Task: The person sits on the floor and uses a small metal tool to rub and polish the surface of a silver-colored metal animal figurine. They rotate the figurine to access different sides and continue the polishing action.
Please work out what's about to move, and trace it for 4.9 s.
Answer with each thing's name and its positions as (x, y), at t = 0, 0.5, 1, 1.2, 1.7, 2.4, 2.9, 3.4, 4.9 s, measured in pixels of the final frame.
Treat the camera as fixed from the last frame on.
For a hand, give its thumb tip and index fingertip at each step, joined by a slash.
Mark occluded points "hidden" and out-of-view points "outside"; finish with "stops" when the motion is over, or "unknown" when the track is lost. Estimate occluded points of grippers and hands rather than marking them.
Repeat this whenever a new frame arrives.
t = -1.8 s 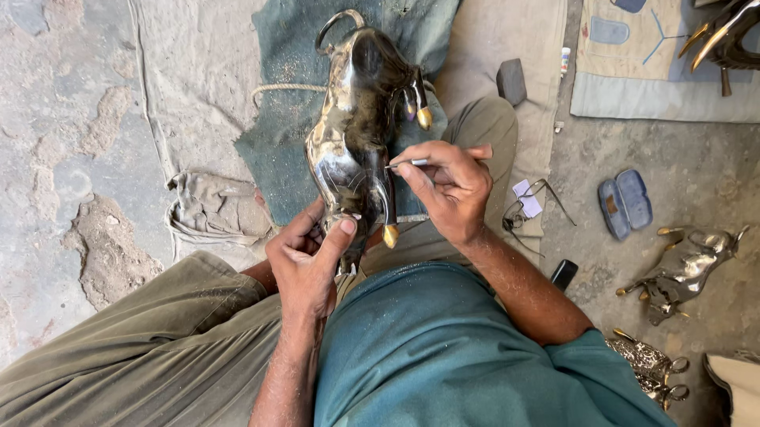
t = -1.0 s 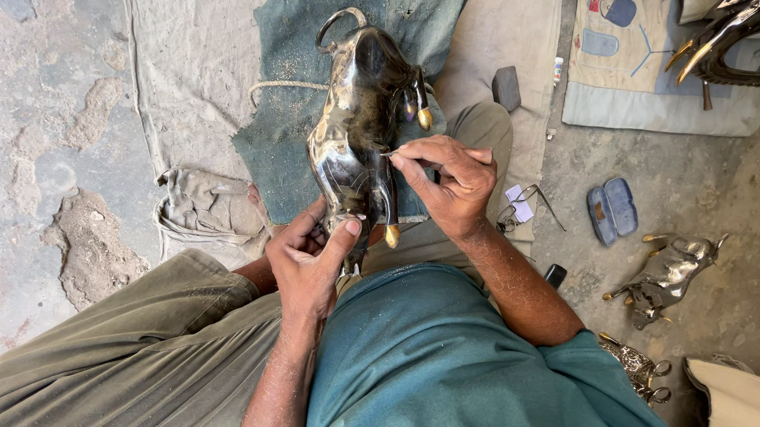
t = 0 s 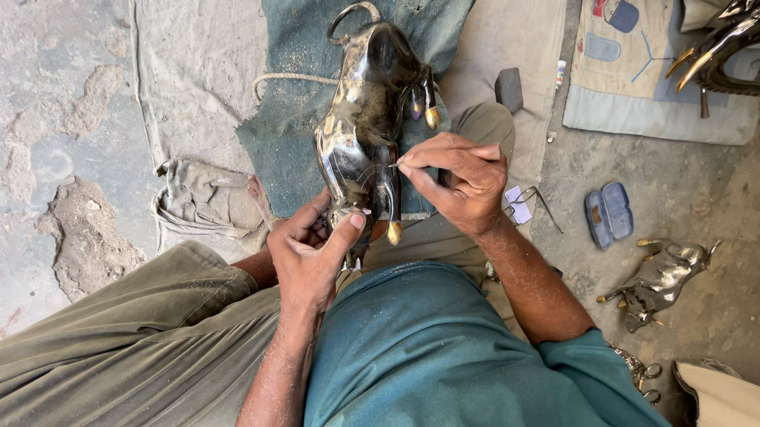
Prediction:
silver metal bull figurine: (361, 123) (363, 123) (359, 133) (365, 141) (337, 193) (313, 138) (305, 139) (307, 142) (308, 133)
small metal burnishing tool: (432, 159) (435, 156) (469, 88) (463, 127) (454, 197) (468, 111) (459, 95) (460, 89) (449, 153)
left hand: (358, 219)/(338, 189) (358, 218)/(337, 188) (320, 229)/(316, 195) (325, 257)/(315, 206) (286, 270)/(265, 203) (244, 194)/(239, 157) (242, 197)/(233, 170) (244, 198)/(239, 164) (240, 193)/(231, 166)
right hand: (408, 167)/(414, 163) (410, 172)/(412, 166) (431, 101)/(455, 87) (430, 125)/(451, 125) (416, 191)/(442, 190) (434, 119)/(453, 104) (426, 105)/(438, 94) (425, 100)/(434, 91) (419, 151)/(435, 148)

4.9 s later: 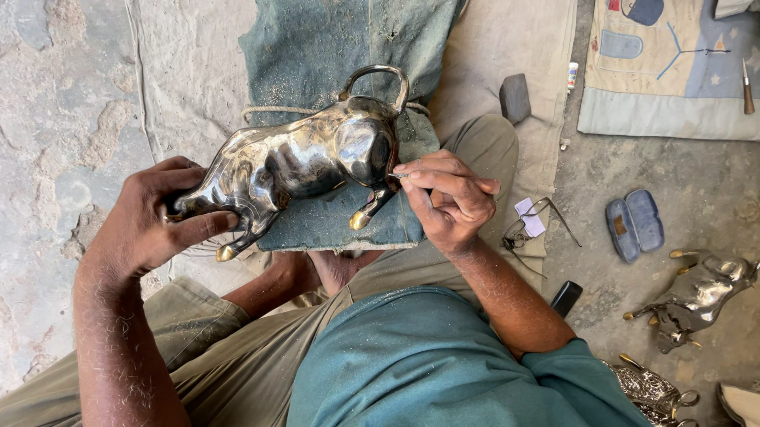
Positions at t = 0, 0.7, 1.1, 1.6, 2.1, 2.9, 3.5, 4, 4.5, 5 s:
silver metal bull figurine: (297, 160) (302, 160) (307, 158) (308, 158) (307, 156) (312, 153) (294, 204) (308, 221) (307, 221) (313, 216)
small metal burnishing tool: (433, 180) (452, 136) (445, 122) (443, 138) (436, 181) (439, 188) (441, 185) (425, 184) stops
left hand: (228, 226)/(222, 197) (233, 226)/(231, 194) (235, 224)/(232, 189) (238, 224)/(233, 189) (237, 222)/(231, 186) (241, 220)/(232, 180) (265, 289)/(230, 265) (293, 308)/(280, 287) (294, 309)/(283, 286) (297, 304)/(284, 284)
right hand: (404, 177)/(417, 177) (420, 142)/(438, 132) (408, 129)/(420, 118) (412, 137)/(419, 133) (405, 174)/(413, 173) (411, 181)/(415, 183) (417, 183)/(427, 180) (400, 183)/(407, 178) (399, 189)/(408, 188) (395, 187)/(402, 183)

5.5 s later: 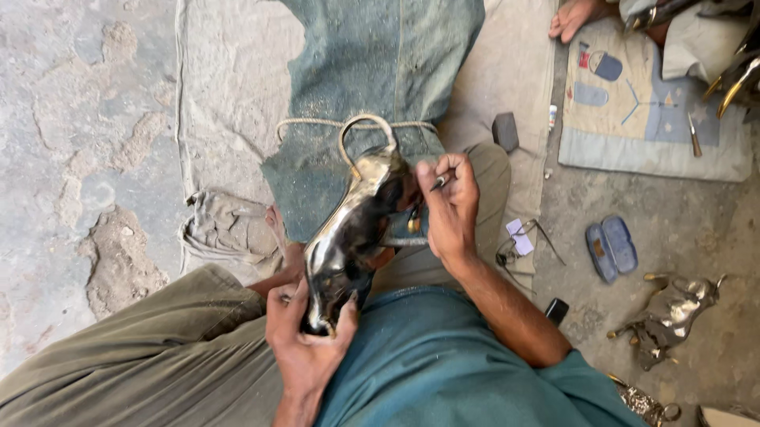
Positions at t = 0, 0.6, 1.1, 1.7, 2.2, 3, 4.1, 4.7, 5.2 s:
silver metal bull figurine: (354, 231) (358, 236) (352, 240) (364, 245) (367, 239) (370, 241) (350, 242) stops
small metal burnishing tool: (442, 180) (391, 144) (424, 229) (416, 241) (408, 222) (408, 225) (393, 251) (390, 218) (399, 236)
left hand: (350, 310)/(315, 280) (343, 260)/(354, 217) (322, 263)/(369, 218) (343, 279)/(329, 207) (344, 264)/(347, 206) (346, 264)/(359, 215) (319, 261)/(351, 214) (311, 260)/(362, 213) (325, 273)/(360, 219)
right hand: (424, 166)/(435, 174) (359, 132)/(380, 133) (398, 234)/(408, 224) (389, 245)/(401, 235) (385, 225)/(391, 214) (381, 229)/(388, 222) (369, 254)/(379, 249) (369, 223)/(373, 210) (370, 241)/(382, 229)

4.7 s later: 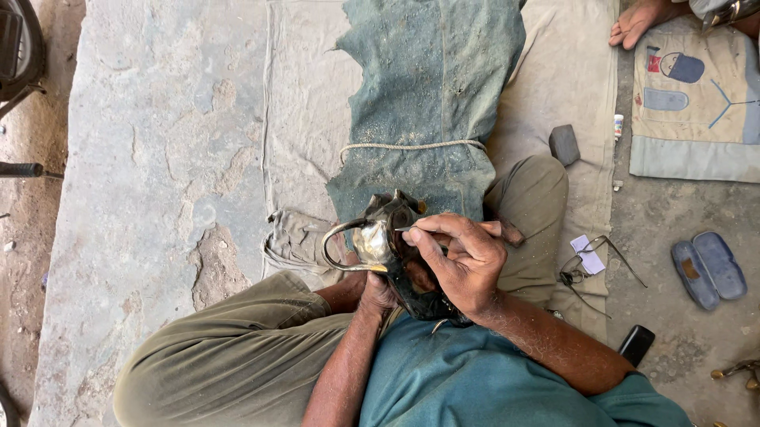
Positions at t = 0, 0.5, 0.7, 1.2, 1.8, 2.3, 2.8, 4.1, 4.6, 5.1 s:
silver metal bull figurine: (401, 255) (401, 257) (401, 260) (395, 260) (402, 255) (412, 251) (416, 252) (421, 229) (442, 222) (424, 229)
small metal burnishing tool: (439, 229) (446, 245) (446, 245) (441, 259) (438, 247) (442, 234) (442, 236) (541, 221) (537, 148) (503, 219)
left hand: (370, 270)/(417, 229) (383, 282)/(416, 234) (385, 285)/(414, 232) (366, 258)/(398, 223) (351, 263)/(410, 217) (362, 259)/(416, 221) (367, 261)/(419, 217) (358, 236)/(397, 199) (406, 258)/(390, 240) (395, 241)/(386, 203)
right hand: (420, 234)/(423, 221) (420, 249)/(429, 237) (418, 250)/(428, 238) (416, 266)/(424, 259) (414, 249)/(422, 241) (418, 238)/(425, 229) (421, 240)/(427, 233) (529, 217)/(531, 209) (514, 152)/(523, 144) (472, 218)/(478, 212)

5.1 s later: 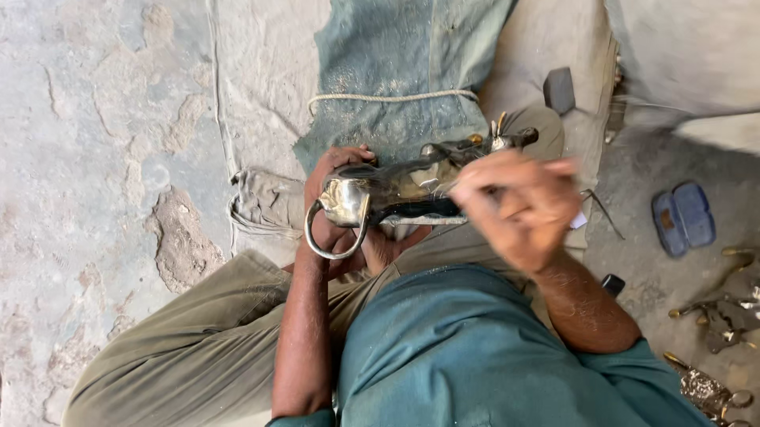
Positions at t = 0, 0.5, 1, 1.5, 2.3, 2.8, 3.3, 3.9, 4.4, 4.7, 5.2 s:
silver metal bull figurine: (406, 190) (413, 183) (414, 180) (415, 183) (413, 192) (412, 195) (412, 195) (416, 190) (418, 183) stops
small metal burnishing tool: (499, 184) (439, 186) (436, 184) (439, 185) (447, 204) (438, 213) (437, 207) (451, 221) (449, 213) (449, 217) (557, 164)
left hand: (375, 204)/(363, 160) (379, 194)/(366, 162) (388, 193)/(369, 162) (387, 191)/(367, 162) (375, 198)/(366, 170) (378, 198)/(365, 174) (381, 199)/(365, 174) (375, 195)/(364, 169) (376, 182)/(366, 163) stops
right hand: (463, 182)/(471, 176) (407, 196)/(412, 184) (407, 195)/(412, 181) (411, 196)/(416, 185) (420, 210)/(426, 202) (411, 218)/(414, 208) (411, 215)/(414, 204) (419, 219)/(427, 210) (419, 216)/(427, 205) (420, 215)/(428, 208) (549, 160)/(560, 156)

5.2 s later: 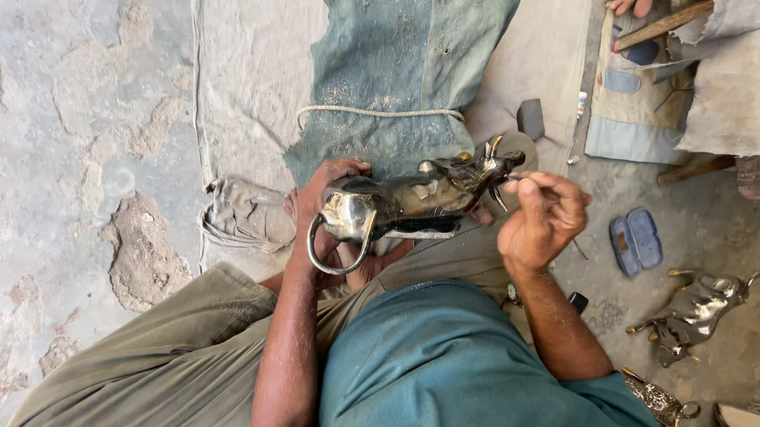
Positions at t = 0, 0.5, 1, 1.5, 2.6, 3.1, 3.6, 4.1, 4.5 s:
silver metal bull figurine: (410, 198) (422, 180) (397, 188) (383, 190) (408, 187) (408, 187) (392, 185) stops
small metal burnishing tool: (537, 186) (521, 123) (383, 52) (436, 226) (457, 229) (459, 229) (448, 250) (446, 247) (444, 256)
left hand: (369, 197)/(357, 173) (388, 208)/(369, 170) (434, 278)/(370, 205) (415, 271)/(386, 228) (426, 286)/(381, 230) (426, 291)/(379, 229) (418, 279)/(359, 223) stops
right hand: (530, 182)/(540, 179) (531, 113)/(539, 108) (355, 60)/(356, 55) (418, 238)/(426, 215) (428, 245)/(431, 232) (430, 248)/(435, 238) (420, 258)/(429, 244) (415, 253)/(424, 238) (411, 260)/(419, 247)

